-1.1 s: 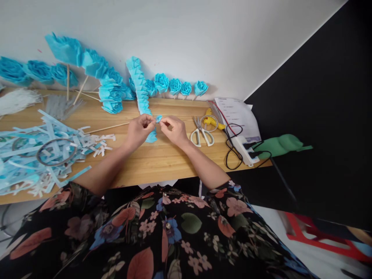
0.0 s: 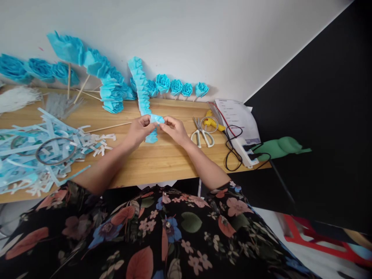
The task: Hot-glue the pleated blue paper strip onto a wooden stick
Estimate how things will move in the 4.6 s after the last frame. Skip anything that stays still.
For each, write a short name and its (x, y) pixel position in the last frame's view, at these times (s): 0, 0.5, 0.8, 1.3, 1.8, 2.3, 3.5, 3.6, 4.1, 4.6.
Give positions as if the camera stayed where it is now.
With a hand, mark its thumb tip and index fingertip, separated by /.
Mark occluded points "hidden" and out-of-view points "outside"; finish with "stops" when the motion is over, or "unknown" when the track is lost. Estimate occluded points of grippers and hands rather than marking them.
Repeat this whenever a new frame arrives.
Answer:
left hand: (158, 125)/(153, 126) (158, 124)/(153, 126) (160, 125)/(155, 127) (155, 121)/(153, 123) (150, 120)/(148, 121) (150, 117)/(147, 119) (157, 124)/(158, 124) stops

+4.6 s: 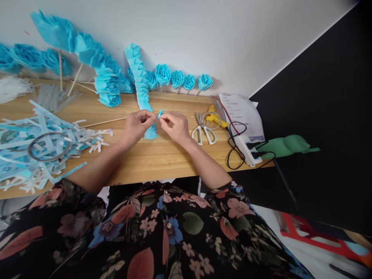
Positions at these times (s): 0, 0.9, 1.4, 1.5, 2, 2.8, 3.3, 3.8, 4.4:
small folded blue paper petal: (160, 114) (156, 111) (155, 111) (155, 111) (161, 106) (156, 110) (164, 106) (151, 117) (144, 133)
left hand: (157, 118)/(156, 121) (157, 119)/(155, 120) (155, 121)/(154, 121) (155, 121)/(154, 121) (153, 119)/(152, 120) (155, 119)/(155, 120) (141, 108)/(140, 111) (74, 131)/(70, 130) (136, 131)/(134, 137)
right hand: (159, 119)/(160, 125) (159, 119)/(159, 124) (159, 119)/(159, 124) (159, 118)/(159, 123) (165, 113)/(166, 118) (160, 117)/(161, 123) (167, 110)/(168, 115) (155, 119)/(158, 125) (151, 134)/(153, 140)

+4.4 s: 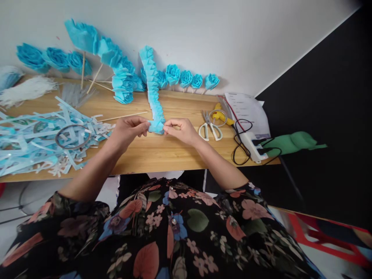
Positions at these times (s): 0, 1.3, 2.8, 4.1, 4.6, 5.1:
small folded blue paper petal: (156, 126) (160, 135) stops
left hand: (149, 123)/(147, 129) (154, 131)/(153, 135) (152, 129)/(156, 134) (147, 132)/(153, 136) stops
right hand: (163, 127)/(164, 134) (165, 136)/(165, 137) (166, 135)/(158, 136) (172, 129)/(161, 130) (167, 132)/(160, 136) (169, 131)/(159, 134)

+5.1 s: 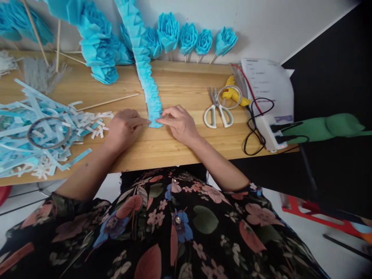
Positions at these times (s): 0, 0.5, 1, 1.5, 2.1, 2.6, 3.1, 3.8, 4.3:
right hand: (166, 119)/(155, 122) (168, 118)/(155, 117) (163, 121)/(154, 121) (165, 119)/(154, 119) (163, 120)/(155, 122) (165, 120)/(154, 122) (167, 119)/(155, 119) (165, 119)/(155, 121) (172, 109)/(163, 102)

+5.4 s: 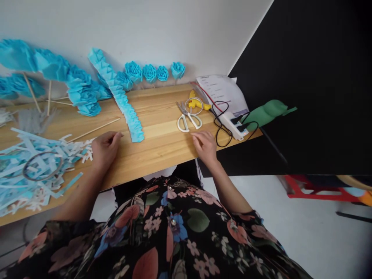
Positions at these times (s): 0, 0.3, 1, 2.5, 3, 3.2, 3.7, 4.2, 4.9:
white-handled scissors: (187, 117) (186, 117) (169, 126) (170, 127) (183, 125) (175, 136) (162, 140) (174, 137) (195, 139)
thin white tape roll: (194, 105) (194, 105) (194, 105) (156, 114) (143, 110) (147, 111) (155, 115) (163, 119) (170, 115)
short piece of white tape: hidden hidden hidden hidden hidden hidden hidden (152, 122) (184, 122)
left hand: (119, 135)/(122, 137) (120, 135)/(123, 139) (122, 137)/(123, 141) (145, 119)/(146, 127) (125, 104)/(132, 121) (126, 101)/(137, 121) (133, 110)/(146, 128) (150, 126)/(154, 136) (185, 113)/(183, 113)
right hand: (194, 136)/(189, 135) (189, 131)/(188, 122) (176, 133)/(172, 125) (172, 134)/(174, 127) (182, 125)/(173, 122) (183, 138)/(162, 134) (171, 142)/(150, 143) (177, 136)/(160, 135) (203, 143)/(185, 136)

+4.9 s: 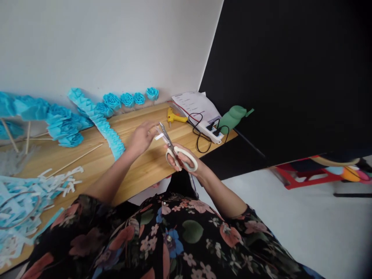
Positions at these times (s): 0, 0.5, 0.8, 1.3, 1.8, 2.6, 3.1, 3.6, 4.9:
white-handled scissors: (173, 150) (166, 153) (172, 135) stops
short piece of white tape: (159, 136) (149, 142) (140, 147) (128, 149) (125, 159) stops
left hand: (162, 128)/(161, 129) (146, 145)/(145, 148) (137, 150)/(136, 153) (126, 151)/(125, 155) (111, 155)/(115, 159) (115, 158)/(117, 163) (120, 159)/(119, 162) (121, 159)/(120, 162) (115, 163)/(124, 165)
right hand: (177, 153)/(164, 149) (160, 155)/(159, 147) (170, 139)/(168, 133) (129, 147)/(134, 150) (126, 156)/(132, 159) (124, 158)/(128, 162) (125, 158)/(131, 165) (133, 159)/(126, 160) (133, 159)/(126, 164)

